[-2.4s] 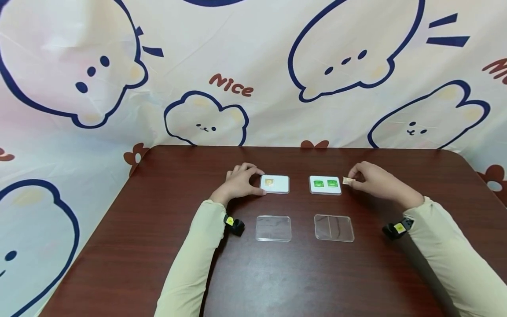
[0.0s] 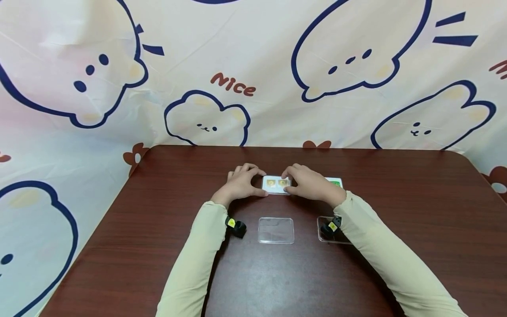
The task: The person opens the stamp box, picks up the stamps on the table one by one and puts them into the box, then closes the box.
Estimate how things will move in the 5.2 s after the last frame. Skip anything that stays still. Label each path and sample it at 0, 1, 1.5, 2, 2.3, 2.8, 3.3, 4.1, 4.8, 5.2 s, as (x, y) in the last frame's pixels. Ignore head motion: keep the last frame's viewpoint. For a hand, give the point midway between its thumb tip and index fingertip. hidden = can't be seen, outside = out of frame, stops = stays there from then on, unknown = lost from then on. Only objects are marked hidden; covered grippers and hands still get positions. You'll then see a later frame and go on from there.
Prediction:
clear plastic box lid: (276, 231) (276, 231) (276, 230) (280, 228) (282, 215) (276, 190) (276, 183) stops
right hand: (279, 184) (285, 232) (284, 230) (286, 227) (287, 215) (283, 192) (281, 186) stops

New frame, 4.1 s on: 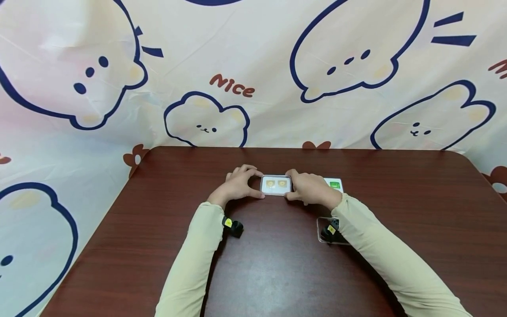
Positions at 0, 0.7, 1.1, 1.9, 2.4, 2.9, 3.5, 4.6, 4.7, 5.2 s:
clear plastic box lid: (336, 231) (336, 231) (336, 231) (336, 231) (336, 231) (337, 231) (338, 228) (329, 189) stops
left hand: (260, 185) (260, 184) (259, 183) (284, 174) (310, 178) (313, 183) (312, 185) stops
right hand: (281, 186) (281, 185) (281, 185) (331, 219) (346, 232) (342, 232) (344, 228) (335, 190) stops

